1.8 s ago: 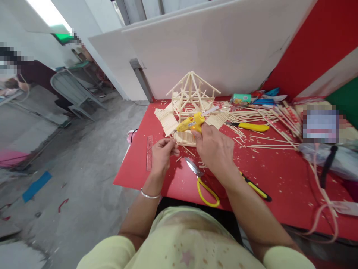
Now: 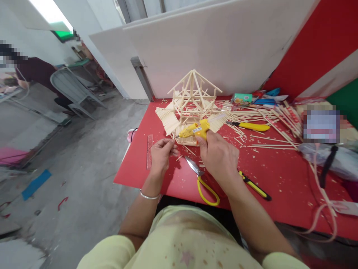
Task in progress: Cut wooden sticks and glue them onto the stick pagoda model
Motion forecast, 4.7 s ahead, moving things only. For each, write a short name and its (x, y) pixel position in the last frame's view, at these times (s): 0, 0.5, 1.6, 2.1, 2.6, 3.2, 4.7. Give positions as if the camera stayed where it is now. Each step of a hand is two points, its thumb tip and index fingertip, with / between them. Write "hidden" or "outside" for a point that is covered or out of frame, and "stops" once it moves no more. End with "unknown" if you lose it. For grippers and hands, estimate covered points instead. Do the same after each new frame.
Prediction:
yellow hot glue gun: (197, 129) (199, 132) (198, 127) (195, 123) (188, 119) (185, 119) (184, 119)
right hand: (200, 138)/(207, 134) (201, 142)/(207, 141) (200, 136)/(208, 133) (196, 132)/(206, 128) (189, 127)/(199, 121) (185, 128)/(195, 120) (186, 127)/(194, 121)

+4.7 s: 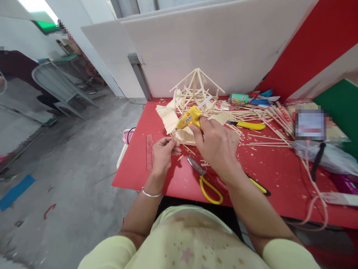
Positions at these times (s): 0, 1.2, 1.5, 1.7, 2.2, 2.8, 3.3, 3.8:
yellow hot glue gun: (191, 117) (193, 117) (197, 124) (199, 127) (201, 130) (200, 121) stops
right hand: (194, 126)/(200, 120) (196, 125)/(203, 119) (201, 133)/(208, 125) (202, 136)/(208, 130) (204, 139)/(208, 134) (202, 129)/(208, 123) stops

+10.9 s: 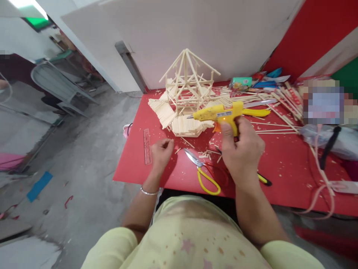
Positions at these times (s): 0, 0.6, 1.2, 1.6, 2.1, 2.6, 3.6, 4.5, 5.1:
yellow hot glue gun: (223, 114) (240, 127) (244, 129) (240, 134) (227, 135) (227, 125) (189, 114) stops
short wooden stick piece: hidden (201, 153) (205, 155) (200, 148) (205, 149) (172, 138) (168, 130) (169, 128) (169, 127)
left hand: (173, 142)/(175, 145) (198, 154)/(199, 155) (204, 156)/(204, 158) (203, 150)/(200, 148) (207, 151)/(203, 148) (175, 141)/(170, 140) (170, 131)/(170, 136) stops
right hand: (226, 127)/(231, 119) (243, 136)/(243, 134) (249, 140)/(249, 133) (226, 148)/(234, 145) (221, 150)/(226, 143) (217, 141)/(225, 132) (192, 125)/(199, 114) stops

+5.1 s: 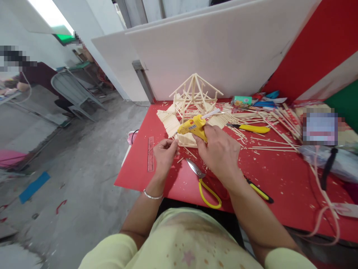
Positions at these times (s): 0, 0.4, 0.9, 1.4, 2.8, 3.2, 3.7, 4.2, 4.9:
right hand: (199, 136)/(203, 127) (199, 136)/(204, 127) (198, 135)/(204, 126) (200, 136)/(205, 127) (197, 133)/(198, 120) (196, 134)/(199, 121) (197, 133)/(199, 121) (198, 134)/(199, 121) (198, 135)/(199, 124)

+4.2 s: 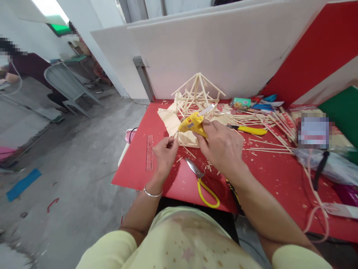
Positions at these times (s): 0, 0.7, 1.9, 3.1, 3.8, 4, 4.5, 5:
yellow hot glue gun: (194, 123) (193, 125) (199, 125) (201, 130) (200, 124) (199, 123) stops
right hand: (200, 133)/(202, 121) (200, 135)/(201, 124) (204, 135)/(209, 126) (205, 142)/(210, 134) (205, 136)/(210, 129) (203, 136)/(208, 129) (203, 136)/(207, 127) (202, 136)/(206, 127)

